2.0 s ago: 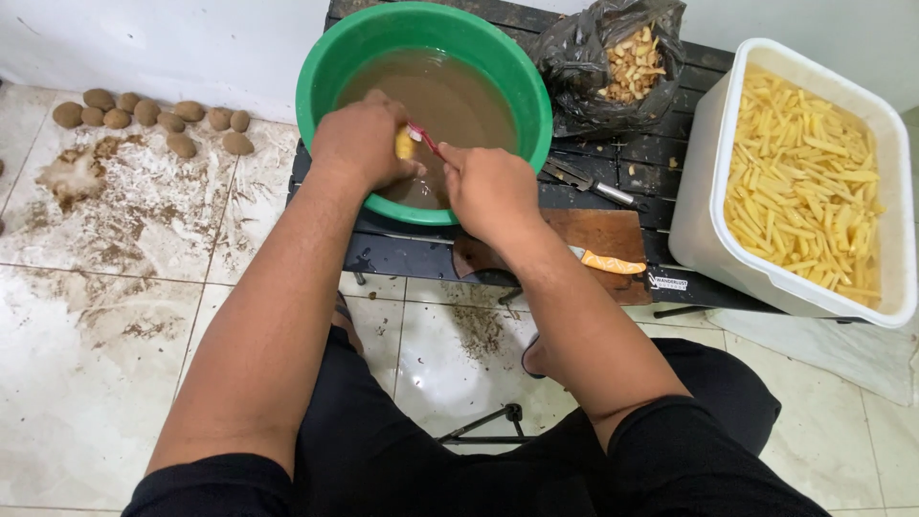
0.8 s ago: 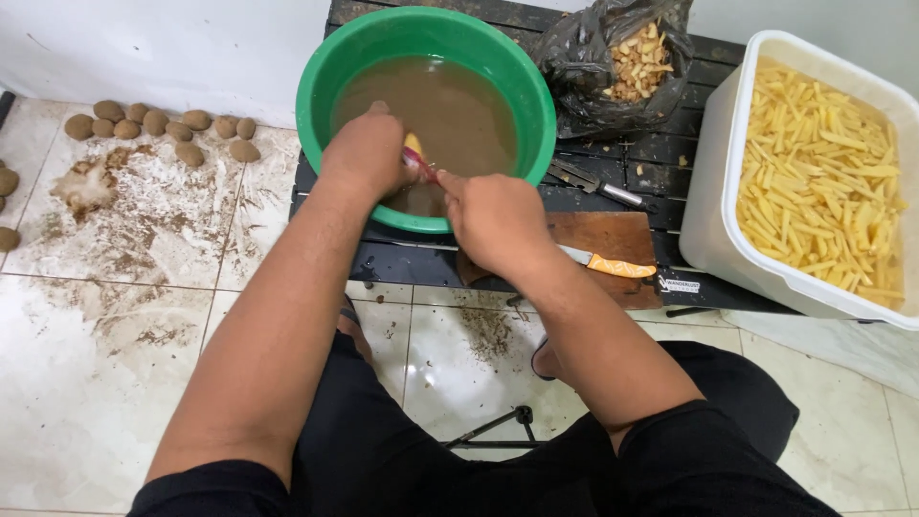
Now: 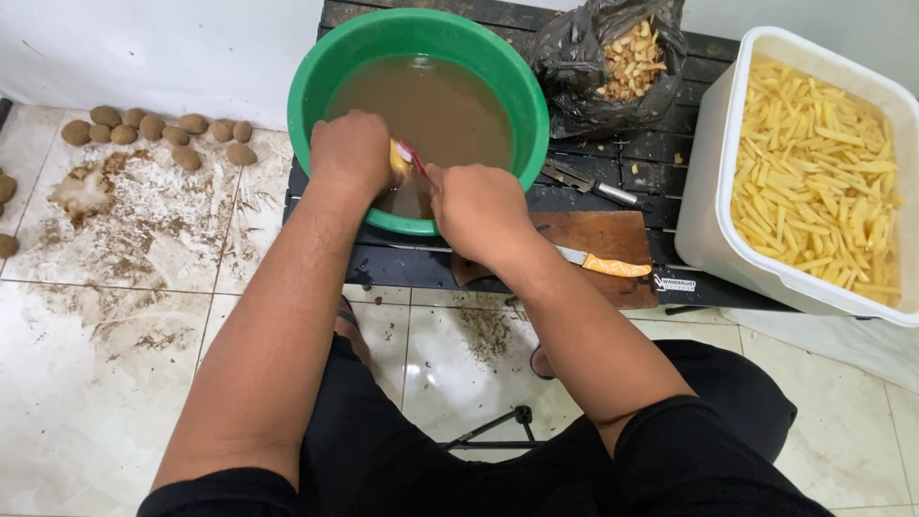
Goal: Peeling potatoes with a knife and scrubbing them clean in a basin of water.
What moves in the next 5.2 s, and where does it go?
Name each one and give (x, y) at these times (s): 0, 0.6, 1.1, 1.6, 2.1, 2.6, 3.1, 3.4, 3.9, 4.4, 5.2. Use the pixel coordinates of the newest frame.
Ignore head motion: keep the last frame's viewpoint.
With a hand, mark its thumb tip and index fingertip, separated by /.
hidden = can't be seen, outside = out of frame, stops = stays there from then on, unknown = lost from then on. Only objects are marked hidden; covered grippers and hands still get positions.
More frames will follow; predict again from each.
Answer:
potato: (396, 158) (386, 161) (388, 161) (388, 163) (388, 165) (386, 166) (387, 171) (385, 164) (390, 151) (377, 157) (384, 169)
red toothbrush: (419, 167) (407, 166) (410, 173) (409, 175) (411, 178) (409, 179) (405, 176) (396, 166) (413, 178) stops
left hand: (385, 167)/(376, 149) (362, 160)/(364, 165) (359, 160)/(364, 166) (358, 160)/(363, 168) (358, 158)/(363, 165) (357, 162)/(362, 167) (354, 158)/(363, 167) (352, 156)/(361, 165) (368, 160)/(362, 156) (397, 185)/(358, 152) (358, 169)/(360, 168)
right hand: (439, 187)/(427, 172) (425, 188)/(417, 179) (423, 191)/(412, 180) (426, 193)/(415, 182) (424, 197)/(419, 188) (427, 198)/(424, 198) (423, 199)/(415, 193) (406, 182)/(398, 179) (434, 189)/(418, 181) (430, 194)/(421, 193) (415, 186)/(432, 212)

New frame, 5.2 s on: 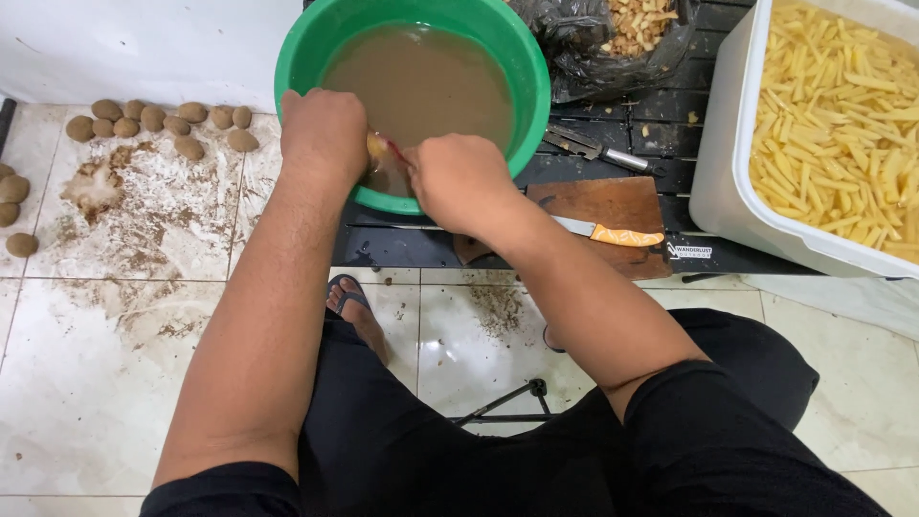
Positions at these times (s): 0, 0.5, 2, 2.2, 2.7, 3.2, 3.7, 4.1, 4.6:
potato: (375, 146) (375, 148) (381, 136) (382, 140) (381, 140) (381, 132) stops
red toothbrush: (399, 155) (401, 153) (407, 150) (399, 140) (398, 144) (421, 121) (545, 105) (557, 113) (562, 115)
metal peeler: (597, 151) (597, 151) (597, 151) (597, 151) (597, 151) (597, 151) (597, 151) (597, 151) (609, 167)
left hand: (348, 148)/(351, 146) (353, 144)/(352, 141) (364, 148)/(358, 124) (365, 149)/(361, 122) (375, 146)/(359, 129) (395, 164)/(361, 117) (404, 160)/(369, 113) (399, 159)/(376, 110) (381, 149)/(378, 113)
right hand: (406, 162)/(426, 189) (415, 157)/(426, 176) (423, 158)/(434, 184) (413, 146)/(424, 173) (411, 148)/(423, 174) (436, 130)/(431, 136) (580, 124)/(576, 115) (581, 138)/(578, 120) (621, 169)/(624, 158)

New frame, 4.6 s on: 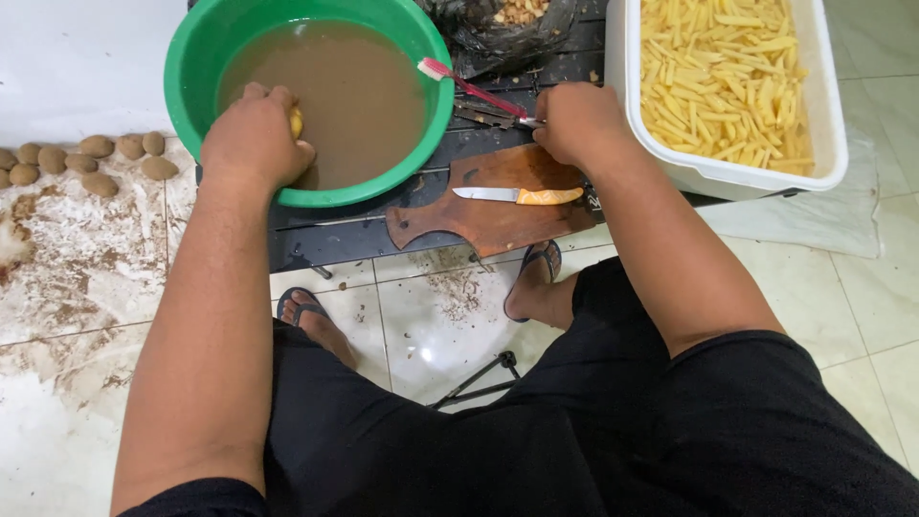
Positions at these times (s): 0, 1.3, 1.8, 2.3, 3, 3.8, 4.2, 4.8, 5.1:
potato: (294, 122) (382, 24) outside outside outside outside outside outside outside
metal peeler: (505, 119) hidden outside outside outside outside outside outside outside
black plastic bag of peels: (503, 29) (503, 29) outside outside outside outside outside outside outside
left hand: (298, 144)/(289, 108) (417, 28)/(424, 22) outside outside outside outside outside outside outside

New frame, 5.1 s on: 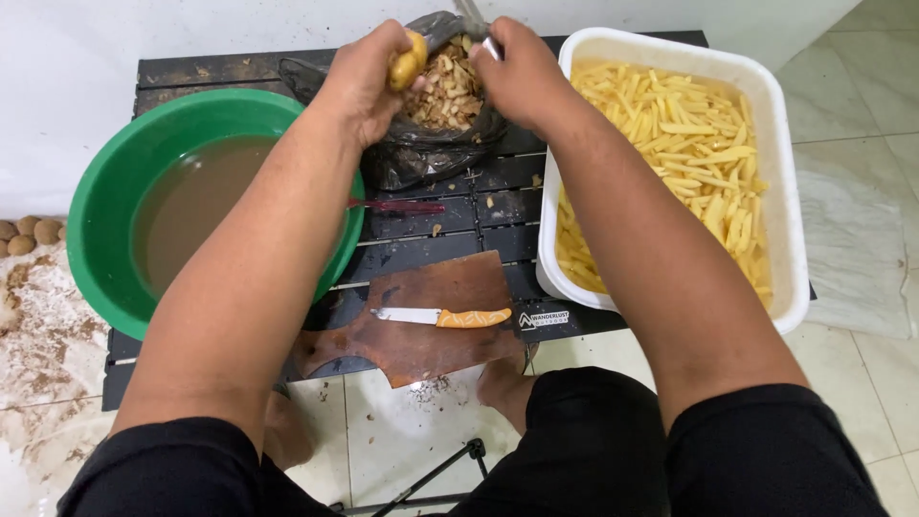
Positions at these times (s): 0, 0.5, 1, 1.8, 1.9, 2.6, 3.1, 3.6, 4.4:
potato: (406, 60) (397, 59) (380, 49) (396, 41) (398, 48) (395, 45) (395, 49) (395, 50) (388, 46)
metal peeler: (475, 23) (459, 28) (420, 45) (409, 66) (410, 60) (404, 73) stops
left hand: (405, 44)/(413, 44) (385, 23)/(405, 46) (350, 13)/(393, 21) (374, 28)/(415, 10) (374, 28)/(419, 12) (383, 33)/(411, 29) (379, 35)/(411, 37) (374, 38)/(411, 40) (365, 38)/(407, 34)
right hand: (474, 47)/(484, 59) (463, 70)/(476, 71) (438, 83)/(453, 94) (424, 96)/(448, 104) stops

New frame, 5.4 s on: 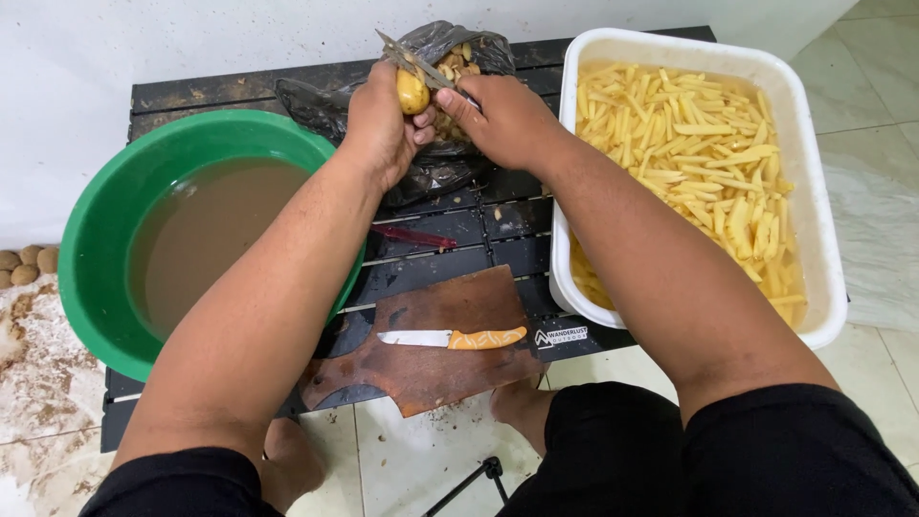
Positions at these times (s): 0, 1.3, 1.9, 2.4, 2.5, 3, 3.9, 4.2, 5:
potato: (412, 90) (398, 77) (411, 88) (429, 95) (426, 86) (392, 70) (420, 77) (406, 70) (388, 59)
metal peeler: (422, 68) (418, 85) (427, 78) (446, 68) (448, 62) (424, 82) (450, 58) (448, 46) (409, 76)
left hand: (395, 66)/(412, 83) (374, 68)/(412, 67) (390, 67)/(418, 79) (410, 64)/(434, 85) (410, 54)/(429, 81) (375, 62)/(409, 64) (400, 51)/(425, 76) (390, 42)/(412, 60) (368, 56)/(408, 51)
right hand: (439, 95)/(471, 122) (435, 112)/(461, 126) (438, 104)/(465, 126) (450, 82)/(476, 124) (453, 80)/(469, 116) (438, 111)/(467, 120) (452, 82)/(462, 99) (463, 83)/(489, 86) (440, 106)/(462, 116)

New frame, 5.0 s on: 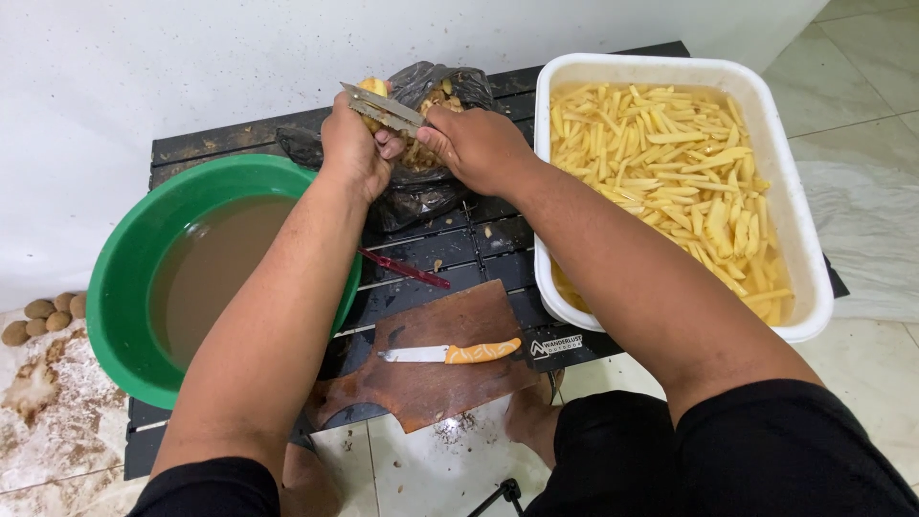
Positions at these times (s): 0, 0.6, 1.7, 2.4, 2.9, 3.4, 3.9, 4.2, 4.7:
potato: (372, 98) (388, 116) (385, 118) (371, 105) (395, 121) (375, 109) (371, 98) (379, 104) (400, 117)
metal peeler: (389, 111) (401, 96) (401, 103) (393, 111) (402, 99) (402, 98) (394, 113) (396, 104) (411, 93)
left hand: (354, 97)/(389, 89) (372, 97)/(398, 112) (367, 93)/(395, 108) (353, 94)/(375, 105) (377, 99)/(403, 116) (356, 95)/(375, 106) (347, 83)/(386, 93) (354, 83)/(382, 101) (377, 86)/(403, 115)
right hand: (419, 135)/(442, 142) (426, 116)/(442, 145) (424, 126)/(450, 148) (423, 132)/(448, 152) (424, 121)/(442, 146) (427, 120)/(453, 144) (421, 134)/(446, 150) (422, 130)/(449, 150) (430, 111)/(455, 142)

